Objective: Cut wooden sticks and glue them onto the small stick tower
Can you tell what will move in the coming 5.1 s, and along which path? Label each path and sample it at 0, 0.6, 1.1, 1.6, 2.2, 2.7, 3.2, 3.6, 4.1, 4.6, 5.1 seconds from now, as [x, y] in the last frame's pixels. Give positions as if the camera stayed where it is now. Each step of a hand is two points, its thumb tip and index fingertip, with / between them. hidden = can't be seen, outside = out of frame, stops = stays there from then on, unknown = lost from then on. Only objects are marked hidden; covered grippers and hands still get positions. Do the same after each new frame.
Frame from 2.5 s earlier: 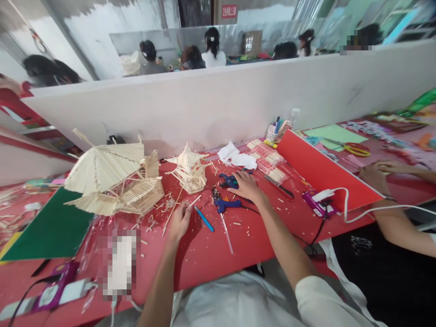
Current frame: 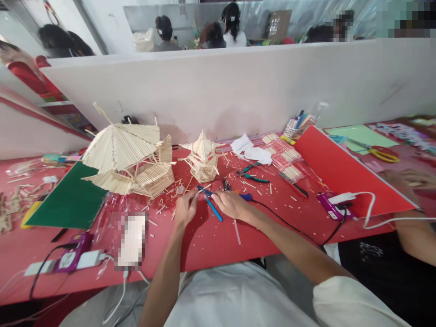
dark blue cutting pliers: [208, 193] [208, 190] [238, 178] [242, 175] stops
short wooden stick: [200, 191] [197, 190] [199, 194] [201, 193] [205, 194] [207, 194] [209, 195] [210, 190] [209, 185] [212, 177] [210, 174]
left hand: [198, 194]/[202, 194] [197, 193]/[199, 194] [199, 195]/[203, 194] [201, 195]/[203, 195] [198, 198]/[202, 196] [200, 198]/[201, 198] [201, 198]/[201, 199] [202, 192]/[200, 195] [202, 187]/[199, 190] [209, 179]/[204, 181] [211, 173]/[209, 175]
right hand: [212, 195]/[215, 201] [213, 193]/[217, 199] [239, 182]/[244, 179] [241, 178]/[249, 174] [236, 176]/[240, 170] [215, 191]/[213, 193] [218, 192]/[217, 192] [220, 189]/[219, 192] [220, 184]/[219, 187] [222, 177]/[220, 179] [220, 174]/[218, 175]

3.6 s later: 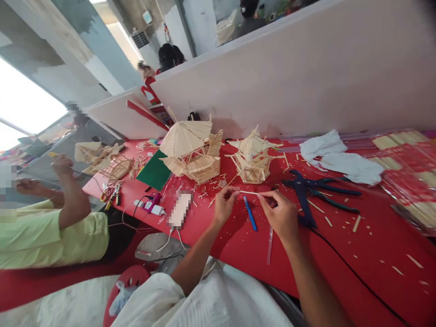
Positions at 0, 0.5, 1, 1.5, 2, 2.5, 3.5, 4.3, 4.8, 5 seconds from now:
short wooden stick: [248, 193] [248, 187] [255, 180] [253, 175] [254, 172] [253, 170] [253, 170] [252, 177] [251, 191] [251, 194]
left hand: [240, 192]/[238, 193] [240, 186]/[238, 188] [249, 180]/[246, 181] [254, 175]/[253, 176] [253, 171]/[253, 173] [253, 170]/[253, 172] [253, 170]/[254, 172] [253, 177]/[253, 180] [233, 192]/[233, 192] [220, 190]/[220, 190]
right hand: [259, 196]/[259, 198] [261, 190]/[260, 192] [266, 182]/[265, 184] [265, 178]/[263, 179] [262, 177]/[265, 169] [261, 174]/[261, 168] [260, 172]/[264, 171] [261, 179]/[264, 177] [258, 189]/[256, 189] [255, 189]/[254, 189]

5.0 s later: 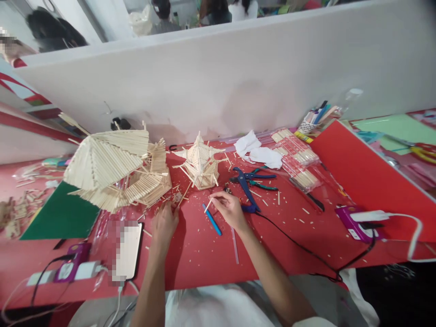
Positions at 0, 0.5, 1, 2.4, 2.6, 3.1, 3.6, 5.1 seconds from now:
long wooden stick: [182, 199] [178, 216] [213, 256] [211, 248] [207, 248] [206, 257] [207, 253] [212, 252]
left hand: [176, 208]/[176, 207] [173, 218]/[173, 215] [205, 233]/[203, 232] [215, 214]/[216, 195] [212, 215]/[214, 195] [211, 220]/[213, 198] [211, 214]/[213, 197] [207, 209]/[210, 198]
right hand: [212, 198]/[210, 198] [210, 204]/[211, 197] [210, 203]/[211, 196] [214, 202]/[217, 194] [211, 204]/[215, 195] [210, 207]/[212, 198] [209, 206]/[212, 197] [206, 207]/[210, 203]

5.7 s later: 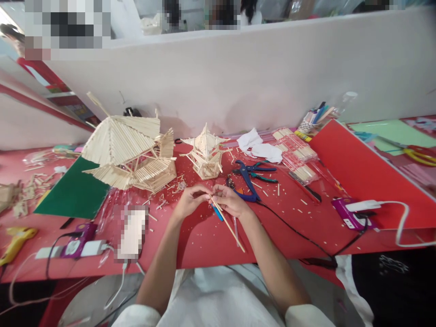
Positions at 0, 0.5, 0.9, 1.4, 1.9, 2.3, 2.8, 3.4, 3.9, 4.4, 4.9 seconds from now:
short wooden stick: [213, 200] [216, 185] [216, 189] [217, 188] [219, 187] [216, 186] [219, 187] [217, 188] [219, 188] [212, 188] hidden
long wooden stick: [228, 224] [239, 184] [238, 184] [238, 184] [241, 185] [237, 185] [237, 184] [234, 185] [233, 185] [224, 182] [222, 181]
left hand: [211, 196]/[211, 194] [210, 187]/[208, 186] [208, 190]/[210, 188] [209, 190]/[209, 190] [211, 191]/[211, 189] [207, 189]/[208, 188] [208, 191]/[212, 188] [209, 193]/[213, 189] [209, 195]/[213, 189] [205, 191]/[209, 189] [200, 194]/[204, 192]
right hand: [211, 199]/[214, 195] [214, 187]/[214, 186] [216, 189]/[215, 188] [215, 188]/[214, 187] [213, 189]/[213, 188] [216, 186]/[216, 186] [213, 188]/[213, 188] [214, 189]/[214, 189] [214, 189]/[212, 191] [220, 188]/[219, 186] [243, 178]/[250, 164]

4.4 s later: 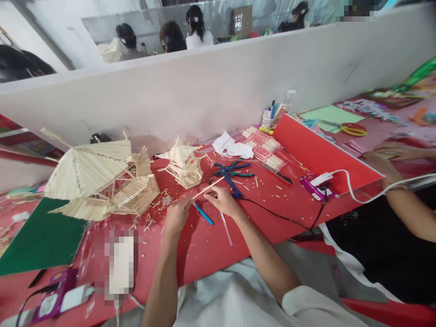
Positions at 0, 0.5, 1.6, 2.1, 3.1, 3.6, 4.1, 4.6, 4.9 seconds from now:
dark blue cutting pliers: [225, 172] [227, 173] [206, 211] [202, 211] [200, 208] [199, 207] [199, 205] stops
long wooden stick: [208, 188] [206, 187] [201, 182] stops
left hand: [191, 201]/[194, 198] [187, 205]/[191, 202] [182, 202]/[187, 200] [182, 200]/[185, 201] [181, 200]/[184, 201] stops
right hand: [204, 194]/[203, 193] [225, 180]/[228, 165] [201, 203]/[203, 213] [197, 204]/[200, 212] [197, 204]/[199, 212] [197, 203]/[199, 212] [196, 203]/[197, 210] stops

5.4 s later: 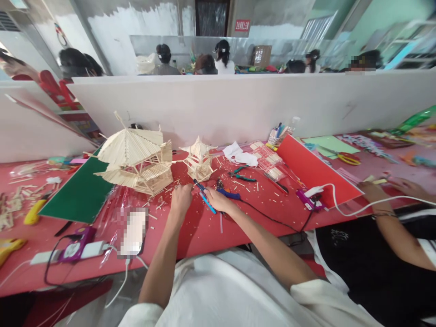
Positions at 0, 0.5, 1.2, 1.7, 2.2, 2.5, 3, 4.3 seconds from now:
dark blue cutting pliers: [203, 191] [203, 190] [204, 192] [203, 191] [228, 181] [235, 176] [236, 176] [239, 177]
short wooden stick: hidden hidden hidden hidden [190, 192] [190, 192] [194, 192] [205, 191]
left hand: [190, 189]/[192, 190] [191, 189]/[193, 191] [195, 189]/[195, 190] [195, 189]/[196, 190] [186, 186]/[189, 183] [185, 188]/[187, 187] [192, 191]/[193, 193] [206, 187]/[204, 188]
right hand: [204, 190]/[202, 195] [205, 189]/[204, 195] [205, 192]/[206, 197] [206, 190]/[208, 202] [226, 184]/[233, 183] [234, 181]/[242, 176] [234, 178]/[236, 172] [205, 186]/[204, 185]

